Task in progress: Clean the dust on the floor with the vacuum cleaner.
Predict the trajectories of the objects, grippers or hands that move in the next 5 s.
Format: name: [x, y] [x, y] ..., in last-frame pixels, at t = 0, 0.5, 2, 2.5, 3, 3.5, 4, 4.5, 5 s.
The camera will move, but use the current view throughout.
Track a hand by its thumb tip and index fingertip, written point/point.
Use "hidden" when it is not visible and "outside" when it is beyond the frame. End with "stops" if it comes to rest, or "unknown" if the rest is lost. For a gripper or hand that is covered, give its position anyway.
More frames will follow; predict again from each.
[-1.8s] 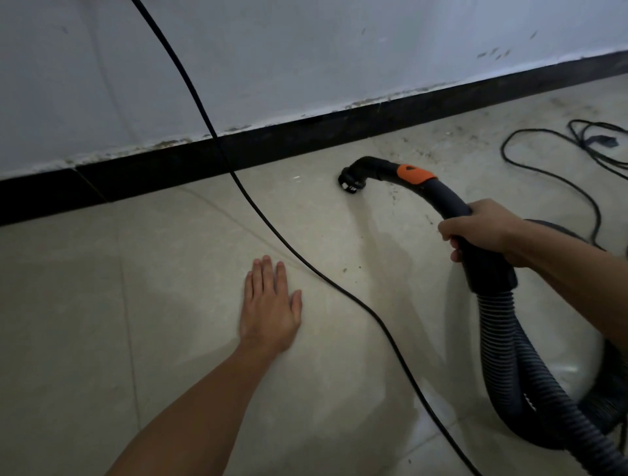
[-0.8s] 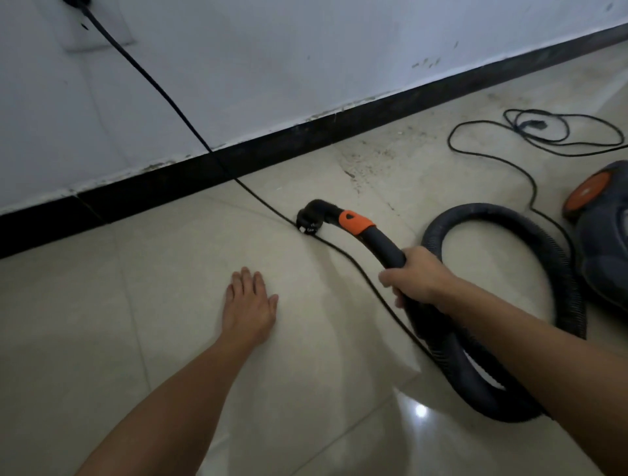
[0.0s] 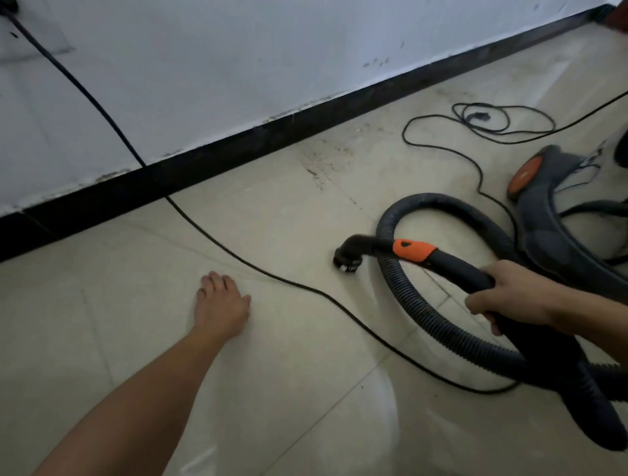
black vacuum hose with orange-trimmed handle: [455, 271] [404, 287] [359, 143] [377, 159] [384, 201] [336, 159] [446, 236] [429, 284] [332, 245]
left hand: [248, 293]/[222, 274] [242, 296]/[222, 275] [262, 252]/[246, 242] [262, 249]/[245, 239] [264, 256]/[247, 239] [262, 255]/[247, 237] [255, 260]/[245, 242] [236, 296]/[241, 286] [248, 211]/[245, 234]
right hand: [467, 311]/[476, 306] [427, 325]/[429, 319] [354, 168]/[359, 169] [378, 186]/[382, 188] [386, 232]/[392, 240] [333, 189]/[339, 186] [448, 269]/[456, 265] [450, 323]/[453, 315] [333, 279]/[346, 268]

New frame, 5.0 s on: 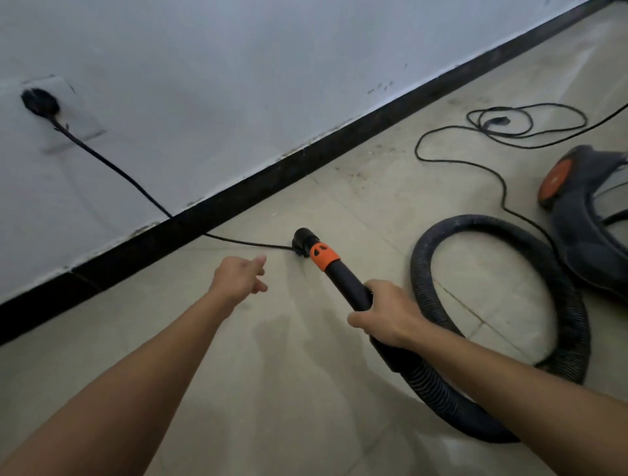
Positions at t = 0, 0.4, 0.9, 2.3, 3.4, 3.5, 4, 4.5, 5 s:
black vacuum hose with orange-trimmed handle: [346, 283] [354, 220] [447, 101] outside outside outside outside [548, 106] [475, 183]
gray and steel vacuum canister with orange wheels: [594, 216] [594, 216] [594, 216] outside outside outside stops
left hand: [263, 254]/[263, 275] [271, 180]/[295, 209] [405, 13]/[393, 39] outside outside outside outside [417, 60]/[413, 78] [335, 216]/[322, 219]
right hand: [350, 318]/[363, 305] [355, 256]/[367, 243] [507, 104]/[505, 126] outside outside outside outside [581, 111]/[573, 109] [473, 203]/[484, 195]

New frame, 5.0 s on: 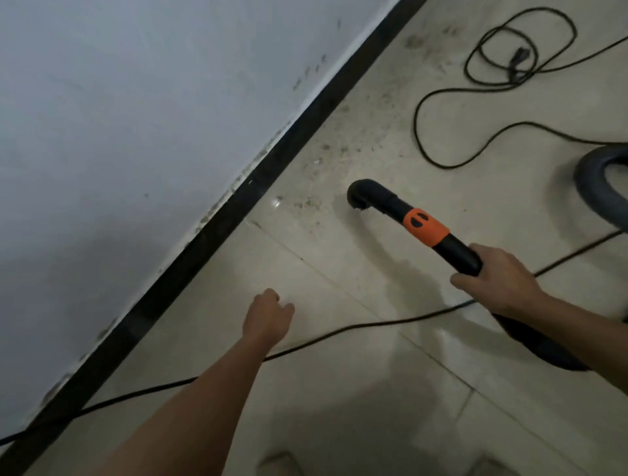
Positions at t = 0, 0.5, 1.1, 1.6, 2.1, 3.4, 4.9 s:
black vacuum hose with orange-trimmed handle: [455, 252] [392, 207] [346, 222] [356, 210] [406, 213] [455, 241] [396, 293]
left hand: [290, 302]/[276, 300] [292, 290]/[274, 270] [284, 295]/[264, 273] [279, 303]/[256, 282] [291, 289]/[270, 272] [303, 293]/[283, 273] [339, 238]/[335, 242]
right hand: [454, 280]/[468, 274] [389, 234]/[395, 231] [348, 247]/[352, 243] [355, 235]/[361, 231] [407, 242]/[411, 238] [457, 266]/[463, 261] [435, 349]/[430, 325]

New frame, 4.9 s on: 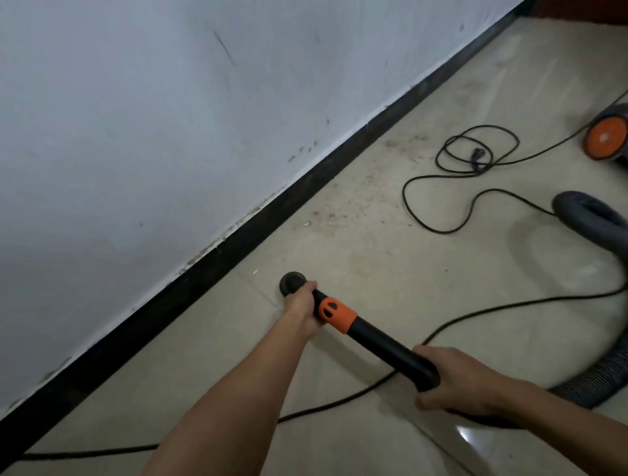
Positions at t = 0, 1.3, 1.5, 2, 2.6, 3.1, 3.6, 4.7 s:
black vacuum hose with orange-trimmed handle: [378, 343] [319, 282] [308, 297] [347, 304] [386, 300] [313, 286] [331, 275] [311, 269]
left hand: [320, 284]/[318, 292] [311, 248]/[298, 251] [309, 253]/[295, 254] [345, 265]/[330, 263] [363, 257]/[351, 262] [305, 248]/[301, 251] [331, 247]/[325, 244] [322, 245]/[320, 239]
right hand: [423, 408]/[417, 379] [349, 333]/[354, 314] [319, 352]/[325, 327] [355, 345]/[365, 327] [436, 357]/[449, 335] [383, 368]/[391, 347] [427, 377]/[429, 361] [451, 354]/[456, 337]

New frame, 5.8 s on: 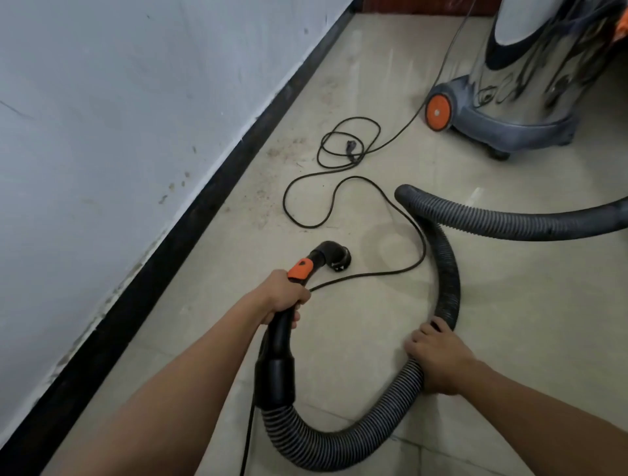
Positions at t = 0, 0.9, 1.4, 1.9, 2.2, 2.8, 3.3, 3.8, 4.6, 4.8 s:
black vacuum hose with orange-trimmed handle: [280, 334] [250, 296] [227, 306] [229, 298] [221, 278] [239, 279] [262, 266] [289, 240] [274, 209] [265, 209]
left hand: [303, 301]/[300, 296] [261, 264]/[256, 261] [229, 274]/[223, 272] [231, 264]/[225, 262] [224, 248]/[213, 249] [250, 247]/[243, 244] [274, 233]/[264, 230] [305, 213]/[294, 212] [280, 186]/[273, 186] [270, 186]/[262, 185]
right hand: [417, 384]/[412, 350] [412, 330]/[400, 315] [401, 333]/[394, 318] [391, 325]/[384, 313] [379, 309]/[374, 301] [376, 309]/[372, 296] [397, 296]/[392, 285] [415, 278]/[406, 261] [412, 253]/[406, 239] [394, 253]/[391, 238]

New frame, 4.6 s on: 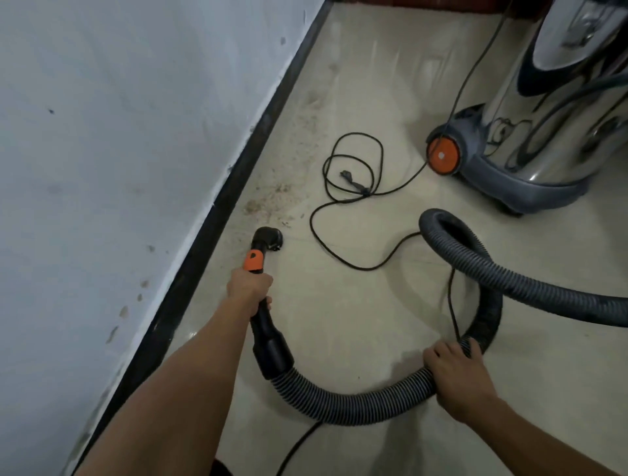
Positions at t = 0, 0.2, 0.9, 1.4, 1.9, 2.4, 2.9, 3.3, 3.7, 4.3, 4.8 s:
black vacuum hose with orange-trimmed handle: [261, 319] [250, 316] [237, 357] [243, 385] [239, 370] [267, 341] [254, 378] [277, 360] [252, 357] [253, 347] [262, 339]
left hand: [266, 284]/[257, 280] [253, 280]/[243, 277] [227, 314]/[216, 312] [230, 345]/[218, 344] [234, 328]/[223, 326] [270, 302]/[261, 299] [255, 339]/[249, 335] [281, 322]/[273, 318] [238, 320]/[225, 321] [240, 311]/[228, 310] [244, 309]/[230, 309]
right hand: [435, 379]/[425, 353] [411, 372]/[405, 345] [385, 316]/[376, 307] [394, 331]/[384, 324] [387, 328]/[378, 324] [409, 335]/[411, 338] [390, 334]/[380, 328] [410, 339]/[398, 325] [407, 326]/[400, 323] [408, 318]/[411, 324] [415, 311]/[415, 320]

